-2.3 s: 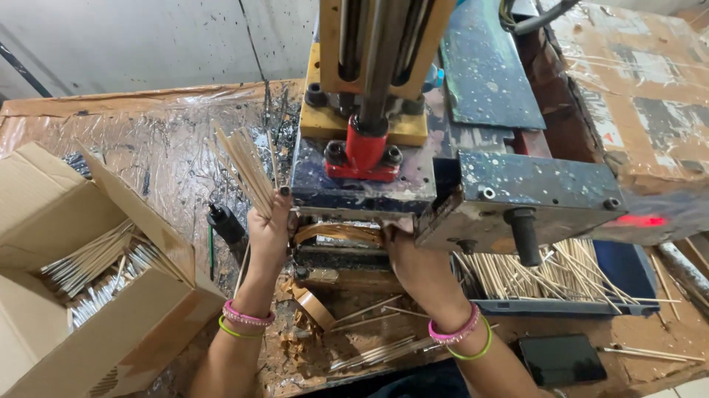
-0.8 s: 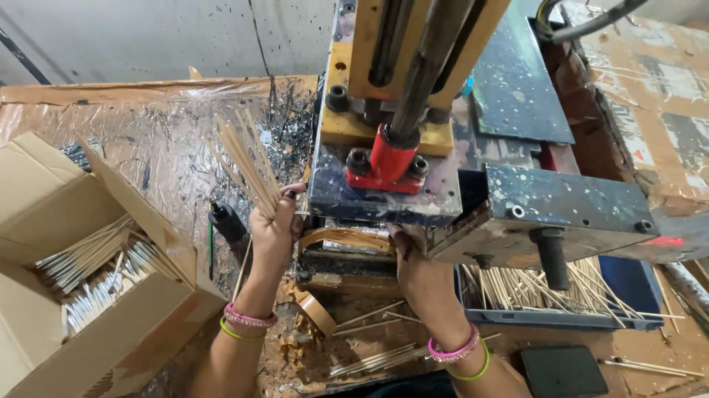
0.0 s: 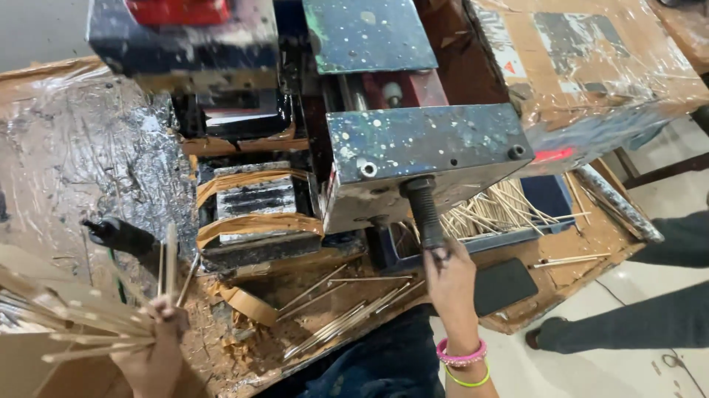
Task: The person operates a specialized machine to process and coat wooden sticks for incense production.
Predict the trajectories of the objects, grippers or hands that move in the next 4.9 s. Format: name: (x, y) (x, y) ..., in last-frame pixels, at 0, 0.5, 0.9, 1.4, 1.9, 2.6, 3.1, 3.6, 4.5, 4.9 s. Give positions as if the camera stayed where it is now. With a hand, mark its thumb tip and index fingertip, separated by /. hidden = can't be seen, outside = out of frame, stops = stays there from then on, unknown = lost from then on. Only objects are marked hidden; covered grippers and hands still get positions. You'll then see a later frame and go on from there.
small bundle of wooden sticks: (105, 321) (171, 225) (148, 174) (136, 194) (227, 307) (139, 182) (128, 183) (82, 310) (152, 162) (155, 177)
wooden stick: hidden (265, 252) (255, 203) (252, 197) hidden hidden hidden hidden hidden hidden
left hand: (167, 309)/(175, 301) (202, 254)/(210, 275) (201, 198)/(203, 220) (182, 211)/(203, 224) (210, 324)/(214, 309) (195, 202)/(196, 224) (174, 200)/(188, 221) (143, 317)/(156, 316) (195, 190)/(199, 221) (191, 199)/(203, 228)
right hand: (416, 252)/(422, 235) (328, 259)/(317, 251) (325, 219)/(303, 198) (316, 200)/(331, 209) (389, 265)/(392, 244) (316, 216)/(294, 197) (320, 206)/(317, 190) (435, 248)/(443, 240) (324, 212)/(302, 194) (319, 210)/(325, 198)

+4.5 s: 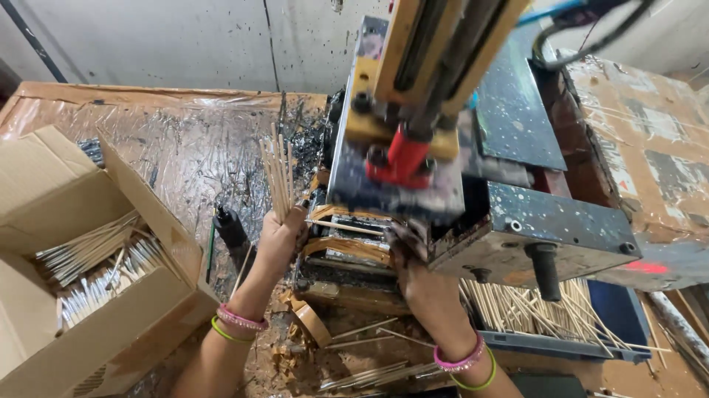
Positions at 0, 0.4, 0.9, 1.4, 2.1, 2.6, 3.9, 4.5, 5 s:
small bundle of wooden sticks: (278, 177) (274, 189) (175, 334) (266, 276) (266, 194) (247, 258) (271, 187) (217, 309) (288, 281)
wooden stick: hidden hidden hidden (343, 299) (375, 286) (398, 276) hidden hidden hidden
left hand: (300, 207)/(294, 234) (294, 214)/(293, 240) (212, 354)/(216, 343) (284, 290)/(291, 303) (293, 213)/(300, 232) (242, 273)/(261, 268) (296, 210)/(300, 225) (227, 340)/(236, 327) (292, 295)/(298, 304)
right hand: (402, 258)/(387, 236) (402, 254)/(410, 245) (495, 334)/(506, 322) (402, 307)/(399, 297) (401, 258)/(404, 247) (458, 309)/(461, 295) (404, 249)/(410, 239) (491, 315)/(497, 304) (402, 308)/(395, 298)

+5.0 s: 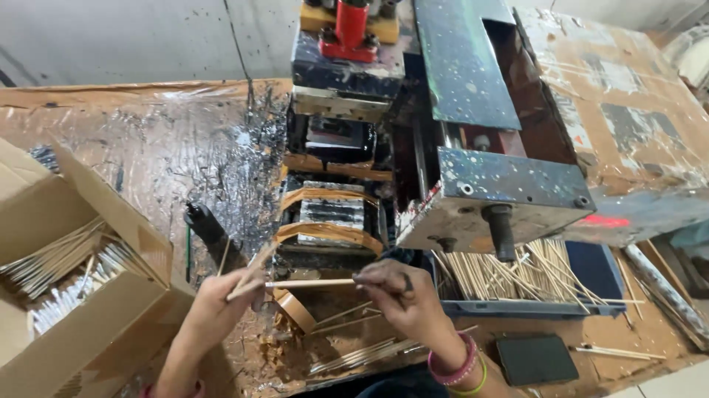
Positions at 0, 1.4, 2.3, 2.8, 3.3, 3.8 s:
small bundle of wooden sticks: (250, 271) (196, 285) (222, 168) (252, 223) (208, 321) (222, 188)
wooden stick: hidden hidden (304, 208) (313, 219) hidden hidden
left hand: (256, 285)/(263, 293) (212, 302)/(217, 294) (255, 197)/(250, 214) (251, 243)/(263, 259) (194, 361)/(203, 351) (239, 215)/(248, 241)
right hand: (367, 283)/(359, 275) (447, 287)/(454, 270) (362, 233)/(356, 224) (375, 243)/(388, 248) (399, 293)/(405, 274) (365, 244)/(343, 225)

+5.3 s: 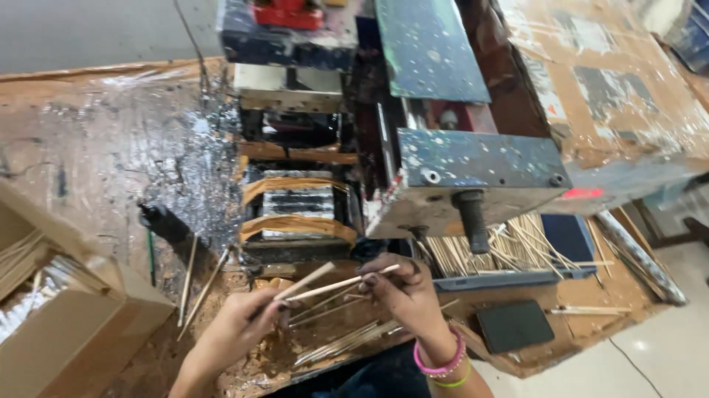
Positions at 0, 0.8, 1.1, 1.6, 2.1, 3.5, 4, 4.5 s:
small bundle of wooden sticks: (301, 284) (199, 171) hidden hidden hidden hidden hidden hidden
large bundle of wooden sticks: hidden hidden hidden hidden hidden (79, 309) (76, 299) outside
wooden stick: (341, 284) (285, 205) (272, 215) hidden hidden hidden hidden hidden
wooden stick: hidden hidden hidden (327, 302) (269, 199) hidden hidden hidden
left hand: (278, 306)/(287, 303) (229, 193)/(230, 203) (196, 209)/(205, 198) (271, 307)/(274, 298) (214, 189)/(227, 214) (79, 326)/(72, 322) (101, 277)/(96, 276) outside
right hand: (365, 285)/(360, 276) (348, 219)/(357, 208) (351, 229)/(353, 219) (369, 295)/(366, 274) (348, 221)/(313, 195) unknown

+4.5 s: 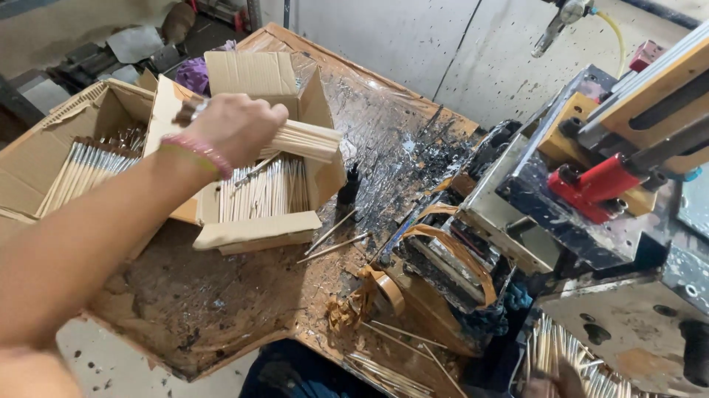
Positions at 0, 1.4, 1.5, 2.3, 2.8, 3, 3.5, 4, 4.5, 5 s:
large bundle of wooden sticks: (277, 135) (346, 254) (342, 246) (371, 127) (381, 137) (386, 141) (407, 139) (320, 196) (401, 332) (403, 130)
wooden stick: hidden (435, 318) (435, 318) (442, 219) (426, 204) (449, 234) (460, 225) (447, 294) hidden hidden
wooden stick: hidden hidden hidden hidden hidden hidden hidden hidden (458, 368) (453, 214)
left hand: (268, 135)/(265, 126) (361, 297)/(376, 277) (361, 293)/(374, 274) (389, 185)/(382, 165) (401, 199)/(405, 200) (395, 196)/(397, 184) (417, 187)/(420, 182) (335, 247)/(341, 229) (369, 344)/(380, 337) (412, 180)/(412, 180)
right hand: (510, 390)/(514, 380) (480, 333)/(474, 326) (479, 336)/(473, 329) (496, 274)/(497, 252) (488, 287)/(504, 272) (498, 290)/(501, 265) (500, 266)/(509, 269) (487, 350)/(494, 331) (463, 381)/(471, 368) (498, 269)/(488, 233)

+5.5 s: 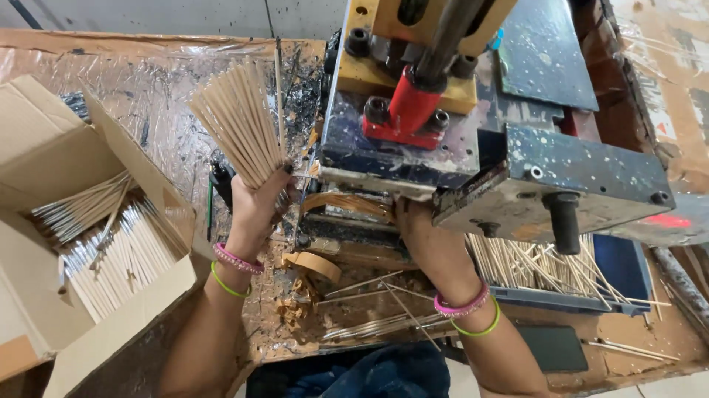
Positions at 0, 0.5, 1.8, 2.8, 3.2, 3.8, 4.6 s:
large bundle of wooden sticks: (241, 130) (168, 244) (241, 125) (258, 201) (229, 121) (210, 169) (243, 209)
wooden stick: hidden hidden hidden (356, 254) (337, 180) (328, 180) hidden
left hand: (284, 172)/(287, 164) (238, 249)/(222, 236) (282, 169)/(286, 163) (292, 249)/(301, 225) (281, 169)/(281, 158) (271, 191)/(267, 179) (281, 252)/(286, 239)
right hand: (405, 205)/(408, 193) (483, 270)/(490, 261) (391, 201)/(407, 203) (415, 261)/(411, 254) (398, 215)/(387, 187) (396, 202)/(402, 190) (401, 257)/(399, 249)

